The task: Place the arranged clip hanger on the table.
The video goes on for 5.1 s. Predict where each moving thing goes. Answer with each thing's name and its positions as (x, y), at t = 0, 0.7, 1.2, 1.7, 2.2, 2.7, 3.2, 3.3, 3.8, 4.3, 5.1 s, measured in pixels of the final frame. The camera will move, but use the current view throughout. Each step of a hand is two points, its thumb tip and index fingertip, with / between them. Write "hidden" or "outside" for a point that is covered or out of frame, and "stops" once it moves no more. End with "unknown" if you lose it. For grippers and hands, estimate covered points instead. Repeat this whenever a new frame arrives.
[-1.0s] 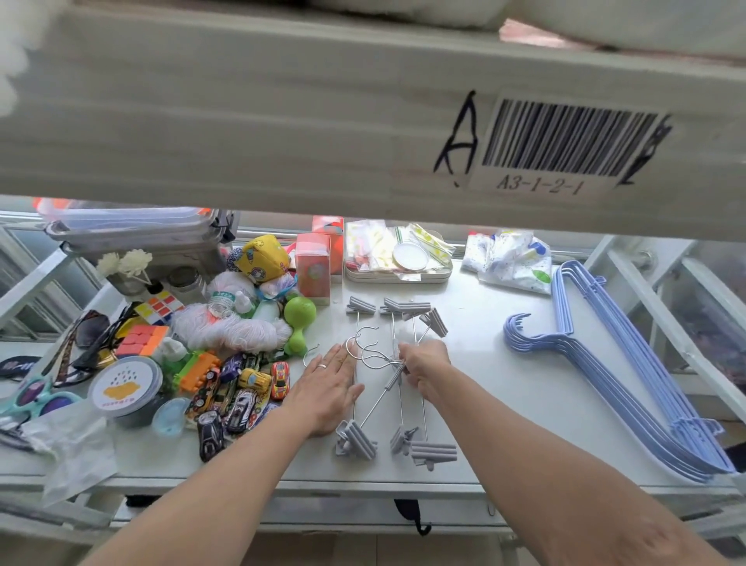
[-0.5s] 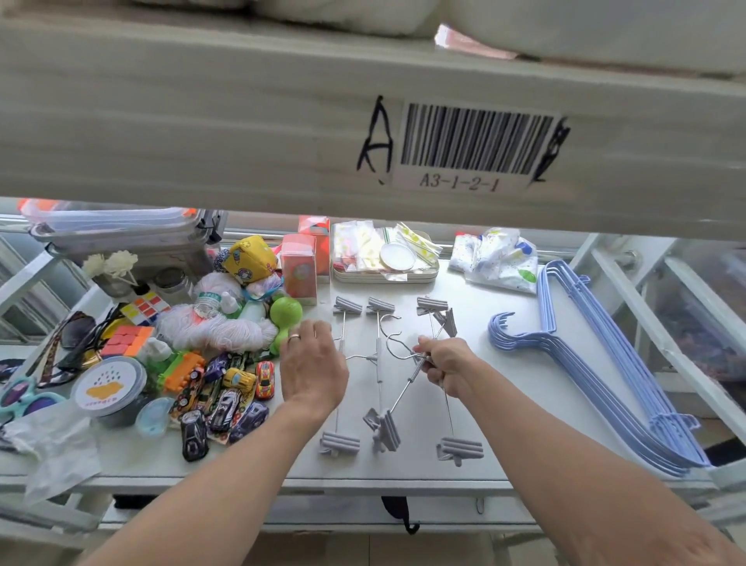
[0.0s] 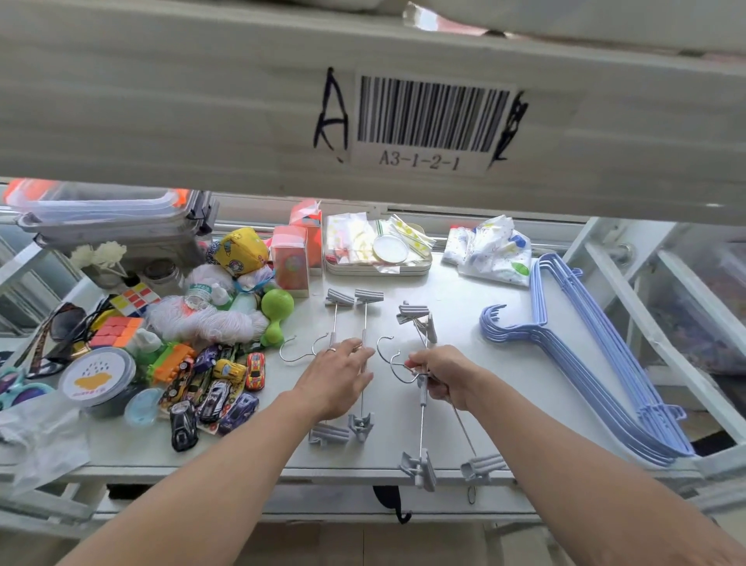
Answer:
metal hanger with gray clips: (423, 387) (398, 444) (409, 422) (409, 365) (395, 364) (402, 365) stops
metal hanger with gray clips: (441, 379) (415, 427) (428, 409) (436, 359) (427, 356) (435, 338) (438, 368) (437, 371) (438, 369) (432, 364) (431, 365)
left hand: (372, 371)/(373, 349) (372, 371)/(369, 349) (374, 380)/(375, 352) (374, 374)/(375, 344) (377, 375)/(343, 332) (389, 375)/(376, 331) (415, 391)/(405, 343) (415, 391)/(405, 342) (414, 391)/(405, 342) (414, 392)/(404, 343) (390, 388)/(387, 347)
right hand: (409, 360)/(410, 367) (358, 434)/(366, 433) (369, 398)/(386, 407) (387, 344)/(406, 347) (400, 338)/(398, 348) (418, 312)/(414, 316) (427, 349)/(426, 351) (429, 340)/(432, 347) (434, 338)/(438, 342) (422, 335)/(430, 342) (408, 379)/(409, 346)

